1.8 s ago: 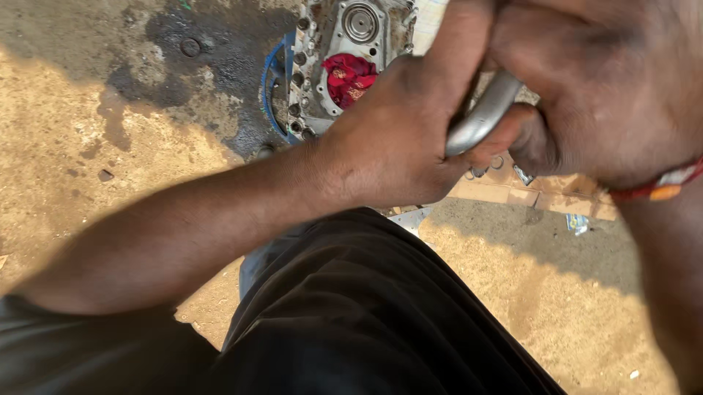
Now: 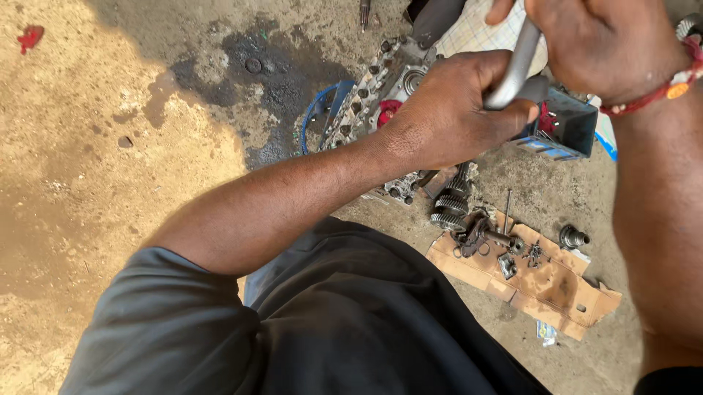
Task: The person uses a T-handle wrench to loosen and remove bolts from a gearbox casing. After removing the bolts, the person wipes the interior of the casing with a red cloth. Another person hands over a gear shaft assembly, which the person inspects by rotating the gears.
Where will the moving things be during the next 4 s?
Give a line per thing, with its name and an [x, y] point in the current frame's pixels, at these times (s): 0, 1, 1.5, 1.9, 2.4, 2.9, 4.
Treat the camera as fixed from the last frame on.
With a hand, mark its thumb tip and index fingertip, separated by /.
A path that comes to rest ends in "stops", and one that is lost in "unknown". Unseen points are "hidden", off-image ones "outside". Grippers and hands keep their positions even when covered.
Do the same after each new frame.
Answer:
long steel L-shaped socket wrench: [516, 68] [521, 78] [510, 89] [465, 81] [383, 54] [511, 124] [426, 142]
left hand: [530, 103]/[510, 92] [526, 91]/[500, 57] [533, 86]/[524, 82] [601, 10]/[568, 28] [609, 23]/[528, 58] [492, 115]/[430, 147] [403, 48]/[385, 71]
right hand: [515, 40]/[509, 15] [544, 102]/[541, 95] [537, 107]/[551, 96] [404, 167]/[415, 166] [492, 214]/[482, 207] [602, 166]/[568, 144] [467, 207]/[468, 211]

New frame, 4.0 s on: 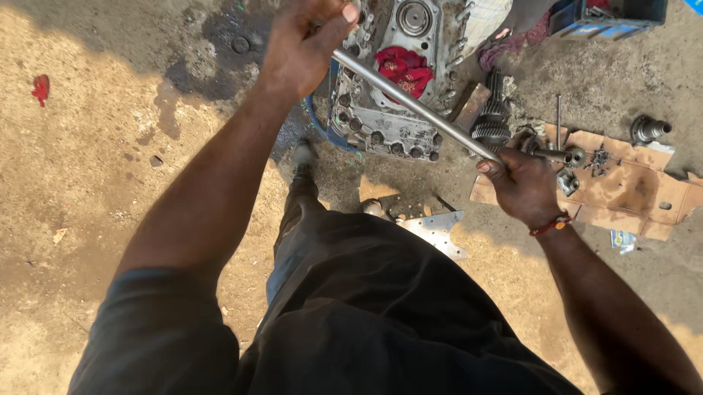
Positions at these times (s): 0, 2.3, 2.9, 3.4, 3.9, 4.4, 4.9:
long steel L-shaped socket wrench: [415, 106] [440, 84] [445, 163] [460, 103] [436, 222] [494, 152] [488, 195]
left hand: [353, 9]/[344, 42] [344, 91]/[350, 99] [360, 106]/[356, 119] [368, 105]/[368, 116] [377, 126]/[375, 127] [409, 127]/[406, 136] [414, 131]/[409, 140]
right hand: [485, 164]/[488, 167] [531, 75]/[533, 78] [498, 228]/[512, 228] [540, 107]/[545, 116] [481, 271]/[511, 262] [561, 171]/[565, 171] [538, 227]/[561, 231]

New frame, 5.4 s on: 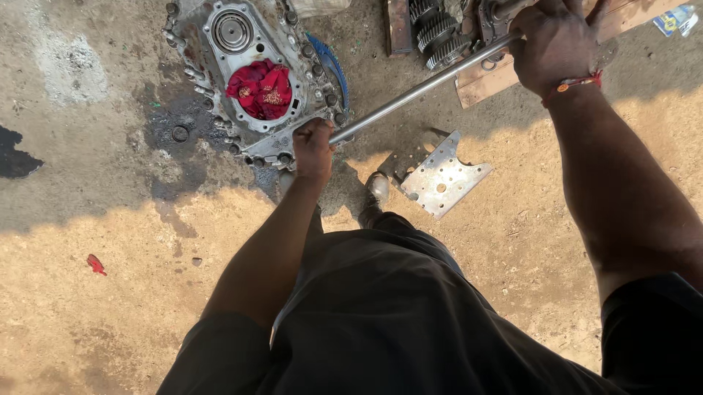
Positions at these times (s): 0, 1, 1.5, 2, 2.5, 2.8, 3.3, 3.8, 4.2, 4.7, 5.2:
long steel L-shaped socket wrench: [421, 90] [460, 108] [464, 157] [472, 112] [468, 98] [467, 133] [468, 157] [476, 132] [477, 146] [477, 80] [442, 159]
left hand: [328, 125]/[331, 135] [362, 112]/[363, 124] [371, 122]/[363, 136] [392, 69]/[368, 97] [381, 74]/[368, 99] [390, 93]/[369, 113] [408, 101]/[386, 118] [409, 89]/[388, 106] [419, 96]/[404, 103] [396, 43]/[374, 66] [410, 57]/[389, 72]
right hand: [518, 50]/[518, 47] [552, 95]/[558, 94] [532, 186]/[554, 190] [545, 134]/[558, 142] [532, 109]/[549, 109] [527, 162]/[545, 147] [527, 180]/[544, 190] [540, 157]/[557, 163] [517, 196]/[540, 201] [535, 111]/[555, 116] [480, 206]/[507, 203]

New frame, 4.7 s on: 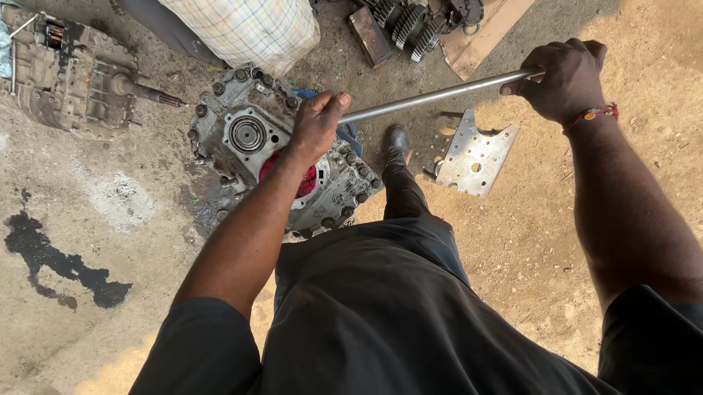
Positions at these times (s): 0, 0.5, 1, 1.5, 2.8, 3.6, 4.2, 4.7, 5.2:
long steel L-shaped socket wrench: [433, 95] [429, 180] [411, 80] [421, 106] [368, 85] [343, 42] [346, 74] [300, 39] [314, 96]
left hand: [346, 101]/[338, 125] [362, 110]/[352, 126] [321, 84]/[309, 110] [333, 93]/[322, 118] [278, 75]/[282, 95] [251, 49]/[256, 74] [252, 49]/[258, 70] [214, 58]/[219, 81] [219, 57]/[225, 79]
right hand: [503, 95]/[524, 91] [484, 208]/[511, 194] [483, 77]/[497, 74] [497, 102]/[511, 98] [448, 72]/[454, 73] [434, 14]/[439, 14] [413, 56]/[430, 37] outside [377, 112]/[394, 81]

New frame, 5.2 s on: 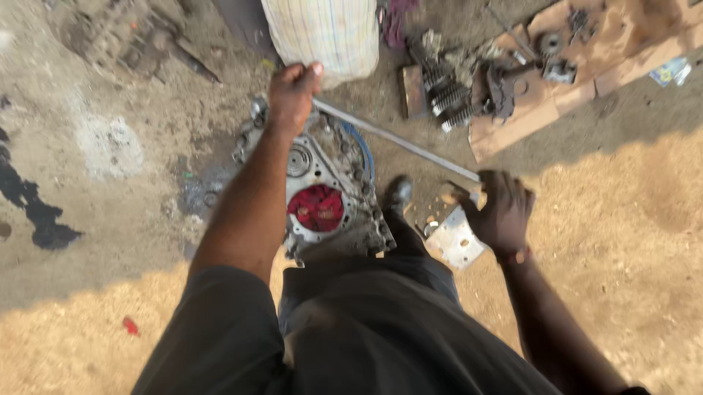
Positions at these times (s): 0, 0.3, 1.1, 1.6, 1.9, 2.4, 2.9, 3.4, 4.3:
long steel L-shaped socket wrench: [398, 139] [393, 97] [366, 108] [368, 92] [346, 73] [346, 113] [328, 144] [330, 141] [316, 138]
left hand: [316, 55]/[312, 78] [301, 52]/[297, 75] [275, 46]/[277, 64] [273, 45]/[272, 68] [246, 67]/[245, 92] [255, 59]/[247, 83] [254, 57]/[250, 78] [248, 56]/[244, 80] [224, 73]/[223, 95]
right hand: [454, 184]/[482, 164] [477, 119]/[483, 120] [448, 145]/[459, 139] [454, 124]/[464, 123] [435, 62]/[445, 63] [435, 146]/[437, 137] [391, 202]/[399, 205] [396, 186]/[408, 183] [393, 171]/[410, 160]

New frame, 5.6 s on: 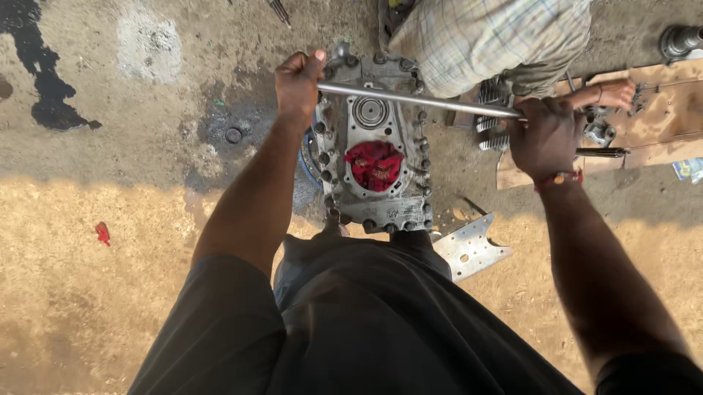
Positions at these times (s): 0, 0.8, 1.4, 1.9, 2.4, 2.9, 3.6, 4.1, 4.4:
long steel L-shaped socket wrench: [417, 100] [409, 106] [401, 100] [413, 116] [419, 146] [401, 107] [416, 148] [372, 123] [377, 150]
left hand: [321, 65]/[315, 88] [303, 90]/[301, 114] [300, 118]/[300, 141] [305, 118]/[309, 137] [322, 112]/[317, 135] [302, 133]/[302, 157] [316, 134]/[316, 159] [275, 172]/[285, 192] [281, 172]/[287, 194]
right hand: [500, 131]/[514, 121] [499, 99]/[519, 93] [499, 77]/[510, 69] [497, 106]/[504, 97] [500, 163]/[517, 155] [488, 65]/[501, 56] [500, 158]/[515, 153] [441, 74]/[450, 61] [454, 120]/[466, 99]

